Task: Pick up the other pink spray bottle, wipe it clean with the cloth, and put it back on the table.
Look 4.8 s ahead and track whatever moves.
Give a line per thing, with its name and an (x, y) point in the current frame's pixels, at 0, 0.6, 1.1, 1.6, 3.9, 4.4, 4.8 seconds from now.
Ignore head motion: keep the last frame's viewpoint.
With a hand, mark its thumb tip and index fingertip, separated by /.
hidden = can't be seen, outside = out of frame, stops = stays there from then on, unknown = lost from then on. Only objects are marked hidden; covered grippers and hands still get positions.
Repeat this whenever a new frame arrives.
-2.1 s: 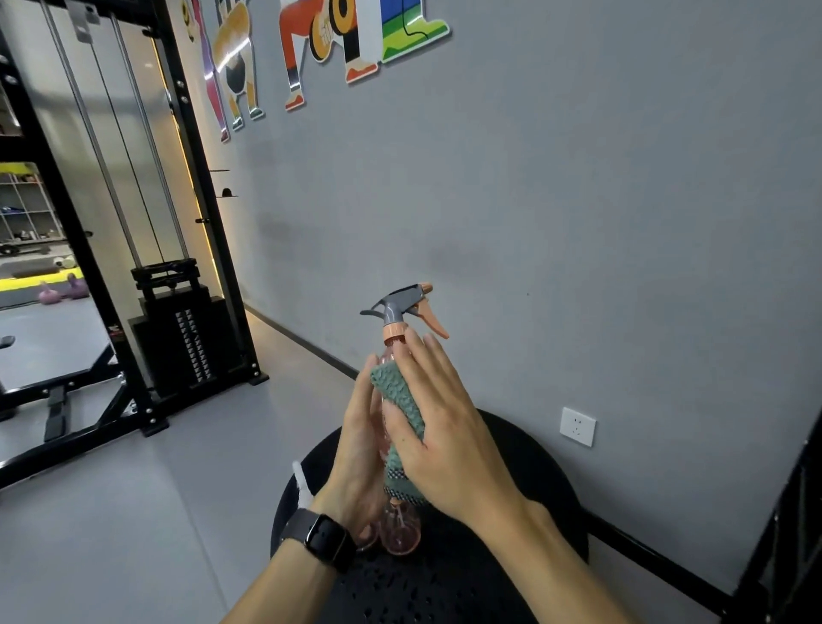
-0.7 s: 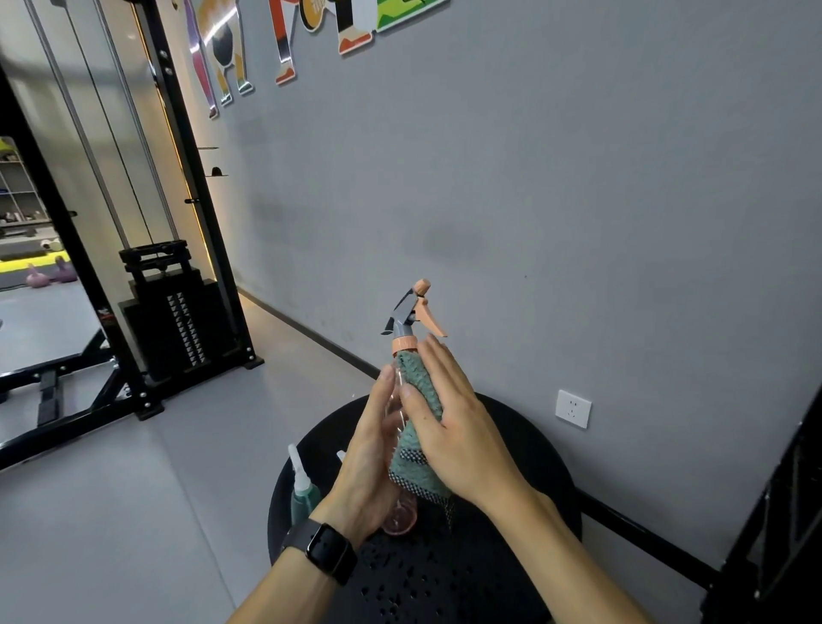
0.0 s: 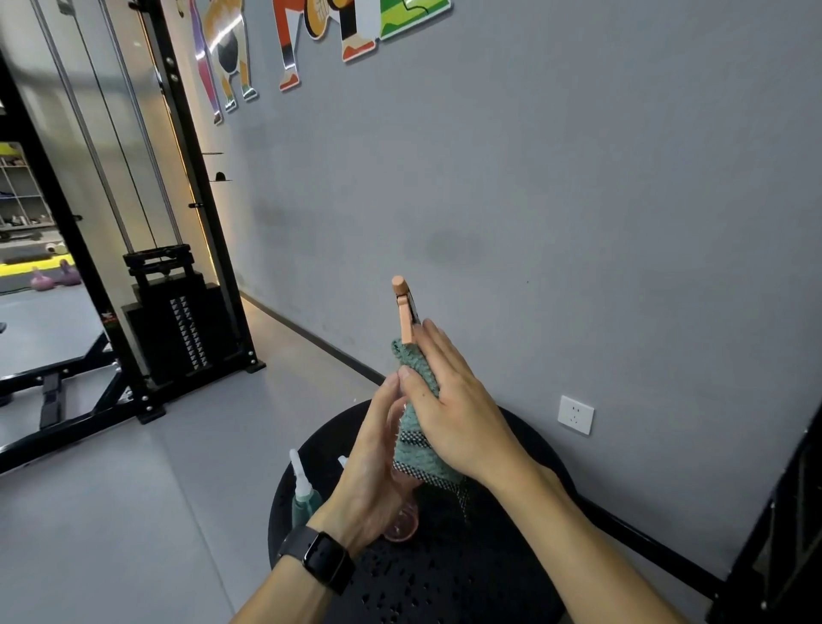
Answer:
pink spray bottle with grey and peach trigger: (403, 392) (399, 397) (402, 390) (403, 399) (448, 436) (456, 479) (470, 487)
green cleaning cloth: (416, 422) (414, 433) (410, 426) (414, 431) (454, 447) (462, 479) (482, 488)
left hand: (399, 377)/(448, 381) (399, 381)/(447, 380) (403, 373)/(441, 367) (406, 379)/(449, 384) (450, 428)/(486, 433) (454, 469)/(484, 469) (470, 472)/(502, 481)
right hand: (403, 365)/(413, 316) (400, 379)/(416, 320) (401, 375)/(418, 319) (406, 375)/(419, 323) (457, 436)/(464, 401) (462, 472)/(478, 439) (482, 478)/(497, 446)

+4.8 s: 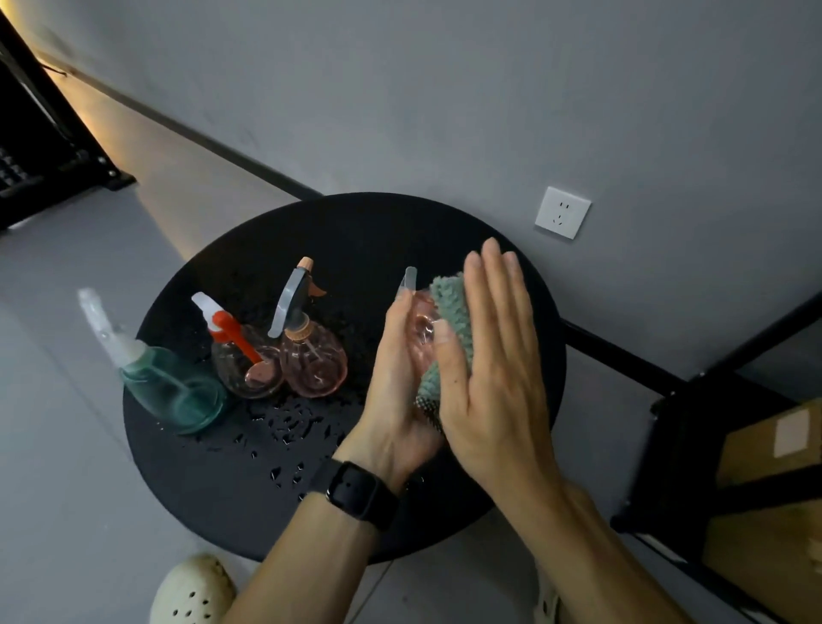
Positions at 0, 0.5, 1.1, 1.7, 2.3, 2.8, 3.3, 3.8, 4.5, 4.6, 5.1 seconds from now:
pink spray bottle with grey and peach trigger: (421, 332) (423, 350) (410, 368) (397, 363) (402, 362) (405, 364) (394, 365) (404, 367) (396, 331) (395, 328) (410, 349)
green cleaning cloth: (447, 335) (454, 410) (428, 309) (429, 332) (432, 327) (427, 324) (437, 333) (440, 334) (442, 377) (439, 378) (440, 369)
left hand: (422, 303)/(482, 316) (452, 358)/(449, 355) (446, 418)/(419, 345) (419, 411)/(399, 336) (427, 407)/(404, 337) (433, 407)/(406, 338) (416, 394)/(385, 332) (434, 394)/(400, 318) (409, 322)/(394, 289) (401, 321)/(395, 294) (427, 344)/(420, 310)
right hand: (449, 317)/(478, 252) (462, 332)/(438, 327) (417, 300)/(432, 242) (426, 333)/(433, 267) (432, 332)/(442, 267) (428, 331)/(438, 267) (439, 335)/(447, 271) (444, 337)/(454, 271) (436, 380)/(447, 309) (433, 383)/(446, 312) (435, 351)/(442, 291)

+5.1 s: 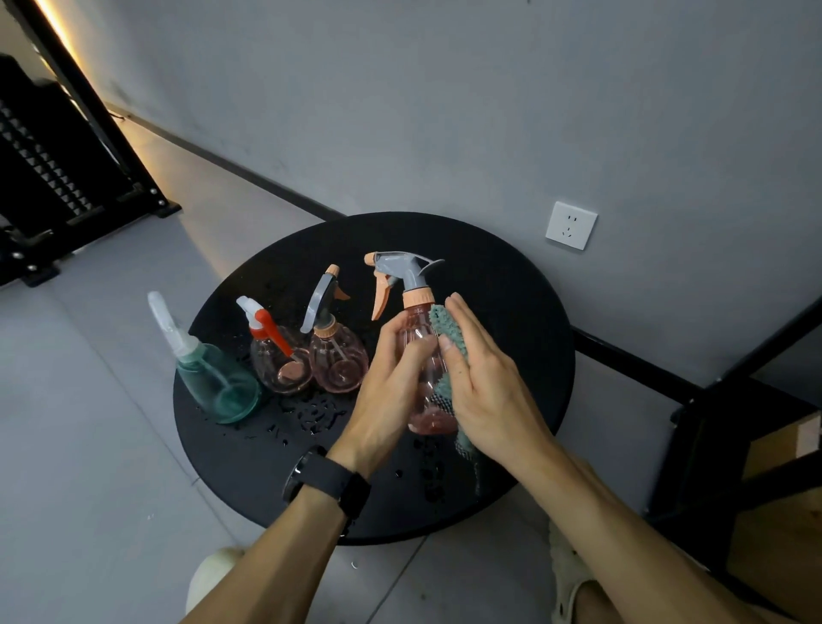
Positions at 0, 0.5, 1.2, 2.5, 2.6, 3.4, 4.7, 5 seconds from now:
pink spray bottle with grey and peach trigger: (421, 337) (412, 323) (427, 330) (421, 332) (422, 329) (414, 326) (407, 321) (402, 324)
green cleaning cloth: (447, 354) (452, 352) (468, 344) (440, 346) (454, 341) (489, 333) (465, 345) (431, 380)
left hand: (435, 331)/(430, 305) (413, 305)/(406, 284) (412, 299)/(444, 303) (424, 308)/(443, 317) (427, 310)/(437, 313) (442, 334)/(404, 316) (422, 348)/(412, 335) (428, 327)/(459, 328)
right hand: (442, 337)/(449, 288) (448, 344)/(457, 292) (471, 317)/(482, 275) (445, 335)/(445, 295) (456, 328)/(456, 293) (497, 307)/(505, 274) (471, 313)/(478, 281) (424, 357)/(429, 308)

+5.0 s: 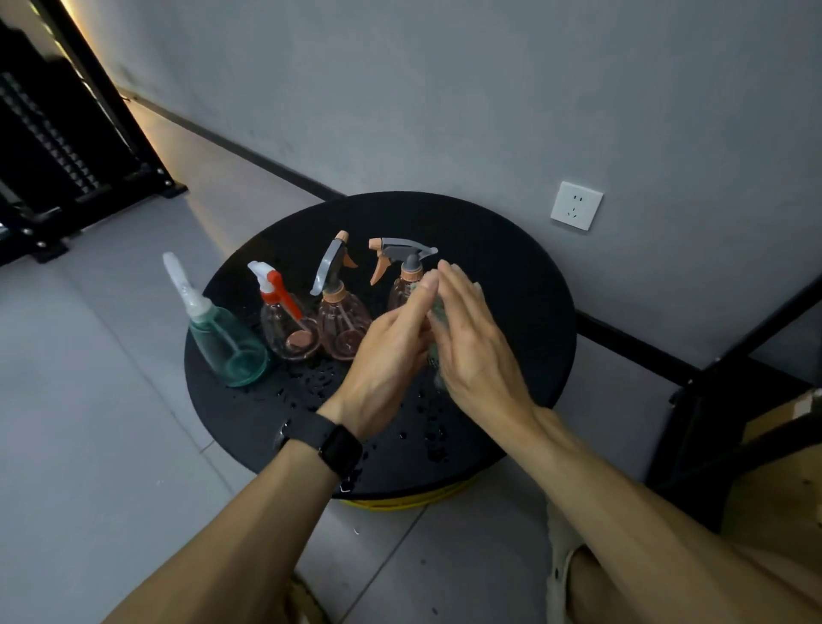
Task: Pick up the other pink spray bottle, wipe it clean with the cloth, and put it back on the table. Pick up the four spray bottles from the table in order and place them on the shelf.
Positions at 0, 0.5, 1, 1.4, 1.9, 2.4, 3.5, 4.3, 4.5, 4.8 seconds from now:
green cleaning cloth: (438, 328) (396, 359) (396, 404) (386, 460) (386, 431) stops
left hand: (436, 279)/(466, 285) (389, 337)/(404, 329) (370, 386)/(377, 388) (373, 423)/(366, 433) (365, 392)/(360, 394) (358, 386)/(351, 384) (350, 245)/(344, 244) (353, 248)/(349, 248) (350, 245)/(346, 247) (353, 241)/(349, 243)
right hand: (431, 312)/(437, 268) (408, 352)/(398, 330) (408, 386)/(404, 374) (400, 430)/(399, 421) (391, 393)/(394, 389) (401, 390)/(395, 385) (427, 264)/(430, 248) (400, 265)/(397, 246) (399, 267)/(399, 251) (396, 265)/(401, 253)

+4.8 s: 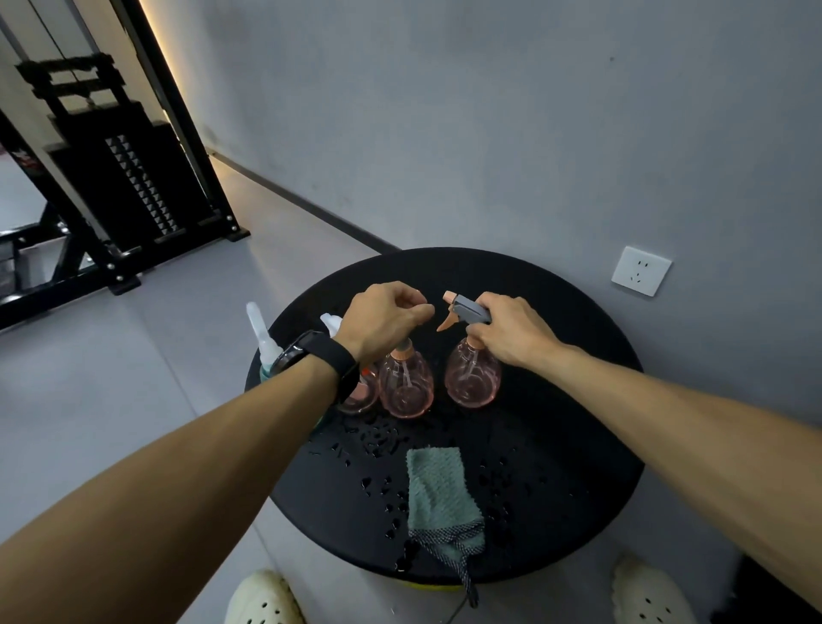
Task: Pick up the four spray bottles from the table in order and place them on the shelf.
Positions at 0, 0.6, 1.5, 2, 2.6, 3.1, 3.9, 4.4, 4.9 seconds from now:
pink spray bottle with grey and peach trigger: (473, 356) (621, 350) hidden hidden hidden hidden hidden hidden hidden
left hand: (431, 303)/(425, 304) (519, 252)/(504, 257) outside unknown
right hand: (467, 327)/(473, 315) (596, 282)/(616, 277) unknown

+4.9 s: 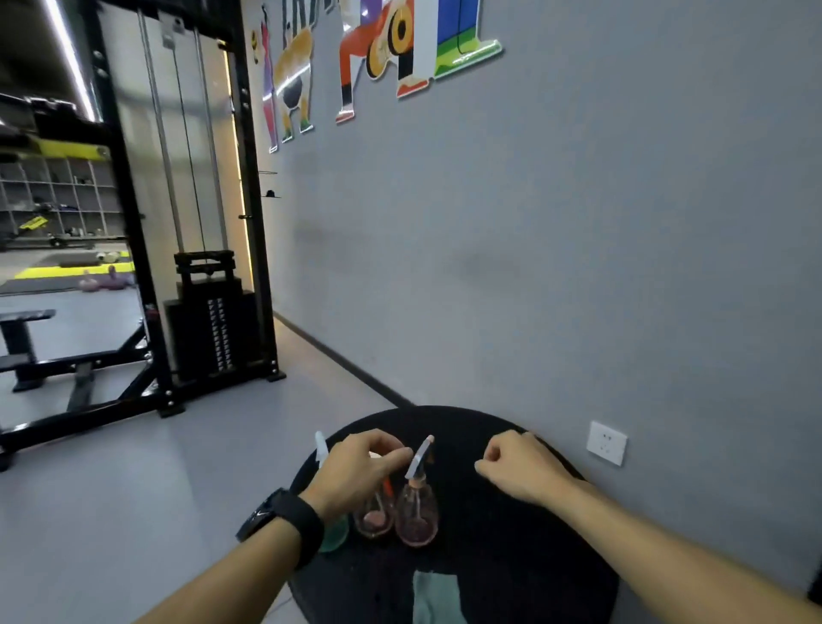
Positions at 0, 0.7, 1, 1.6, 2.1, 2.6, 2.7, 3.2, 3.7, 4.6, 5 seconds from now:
pink spray bottle with grey and peach trigger: (416, 499) (416, 499) (412, 496) (413, 497) (435, 463) (501, 432) (519, 430) (583, 447) (716, 496) outside outside
left hand: (411, 449)/(407, 454) (405, 500)/(400, 504) (406, 521)/(402, 527) (398, 528)/(394, 534) (405, 476)/(400, 474) (460, 414)/(449, 410) (473, 404)/(461, 400) (527, 398)/(511, 392) (650, 418)/(628, 409) outside outside
right hand: (481, 463)/(486, 476) (420, 493)/(428, 497) (407, 487)/(419, 474) (409, 484)/(417, 482) (430, 447)/(437, 444) (490, 402)/(497, 405) (506, 398)/(513, 403) (564, 407)/(571, 413) (693, 450)/(701, 461) outside outside

